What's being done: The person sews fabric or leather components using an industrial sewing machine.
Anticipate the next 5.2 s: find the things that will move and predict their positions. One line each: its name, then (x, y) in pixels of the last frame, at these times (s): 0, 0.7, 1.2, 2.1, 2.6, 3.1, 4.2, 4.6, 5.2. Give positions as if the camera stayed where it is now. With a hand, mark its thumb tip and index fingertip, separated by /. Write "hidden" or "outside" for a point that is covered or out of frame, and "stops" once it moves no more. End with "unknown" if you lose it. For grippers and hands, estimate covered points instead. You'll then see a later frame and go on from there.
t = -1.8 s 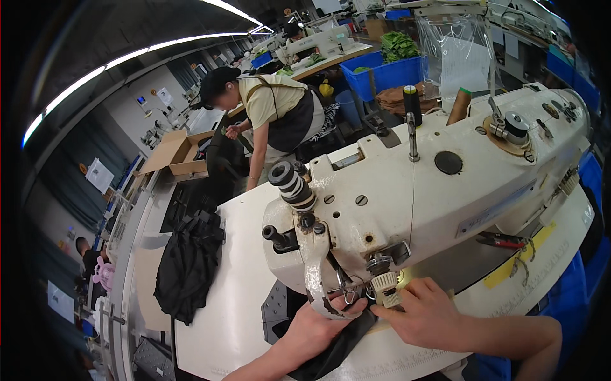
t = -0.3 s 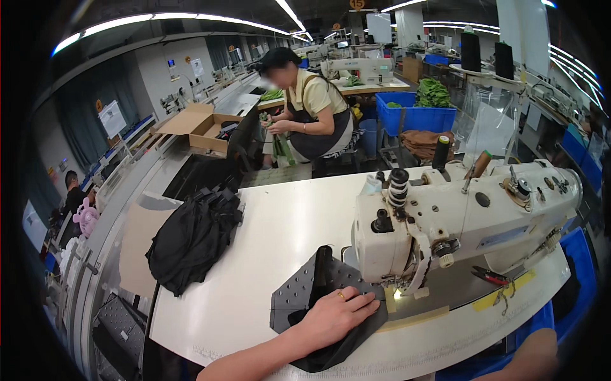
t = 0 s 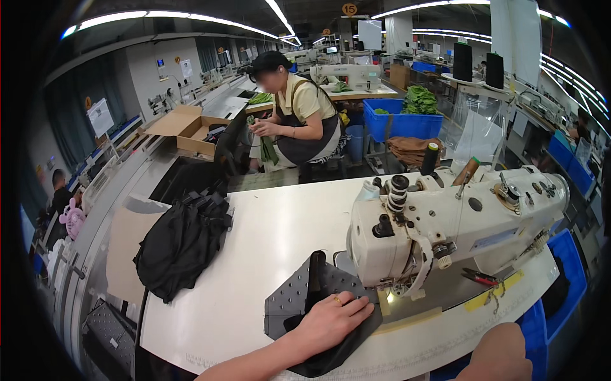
gray studded fabric panel with black lining: (317, 307) (318, 297) (319, 306) (317, 301) (315, 289) (315, 285) (313, 274) stops
left hand: (353, 321)/(371, 304) (371, 326)/(374, 308) (367, 324)/(371, 308) (354, 317)/(369, 301) (349, 307)/(365, 291) (365, 331)/(364, 308) (352, 314)/(364, 296) (353, 312)/(363, 295) unknown

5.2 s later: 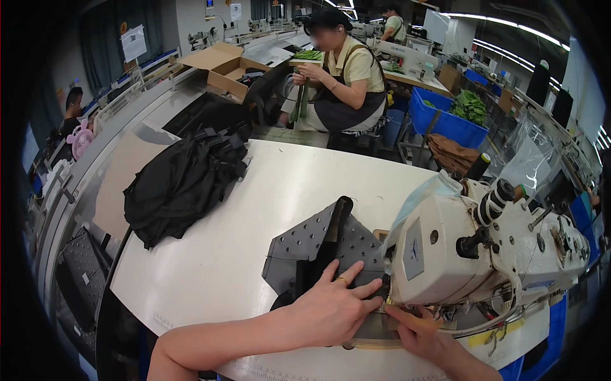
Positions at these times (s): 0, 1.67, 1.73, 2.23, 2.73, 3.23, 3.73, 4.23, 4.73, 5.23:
gray studded fabric panel with black lining: (325, 259) (287, 315) (287, 314) (281, 319) (279, 316) (277, 303) (279, 316) (270, 345) (286, 340) (285, 335)
right hand: (406, 322)/(390, 309) (424, 327)/(412, 328) (421, 328)/(409, 328) unknown

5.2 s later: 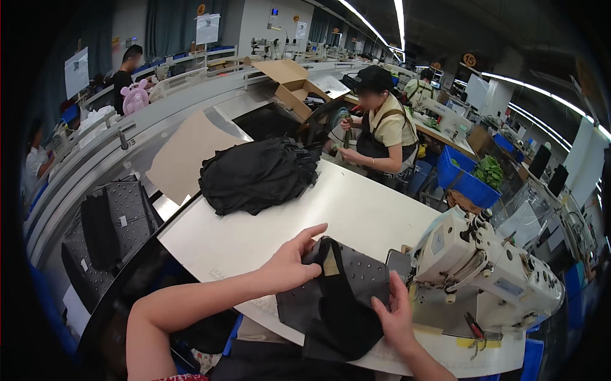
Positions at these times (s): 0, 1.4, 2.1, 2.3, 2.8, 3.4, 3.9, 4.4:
gray studded fabric panel with black lining: (336, 299) (335, 278) (357, 270) (358, 265) (367, 278) (369, 275) (372, 265) (372, 265)
black fabric piece: hidden hidden hidden hidden (259, 169) (239, 144) (328, 311) (334, 327)
left hand: (316, 271)/(325, 230) (379, 316)/(384, 301) (392, 305)/(401, 296) (395, 303)/(402, 294) (297, 166)/(290, 154) (240, 140)/(242, 131) (338, 291)/(353, 274) (349, 309)/(347, 297)
right hand: (379, 297)/(391, 274) (389, 335)/(380, 319) (401, 329)/(397, 312) (405, 325)/(400, 311) (410, 323)/(403, 312) (406, 327)/(402, 314) (356, 306)/(359, 296) (360, 324)/(379, 323)

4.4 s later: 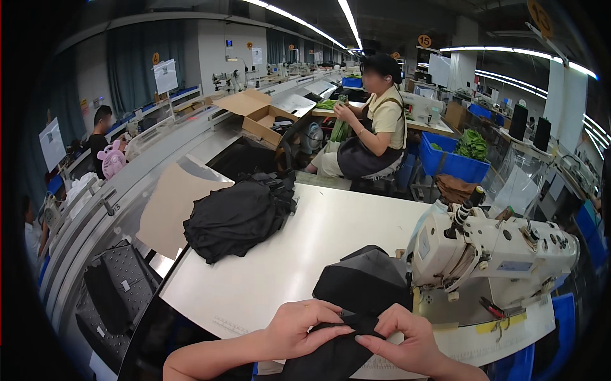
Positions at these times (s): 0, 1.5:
black fabric piece: (334, 352) (339, 293)
left hand: (345, 333)/(340, 323) (386, 313)/(400, 300)
right hand: (361, 344)/(380, 340) (396, 349)/(393, 335)

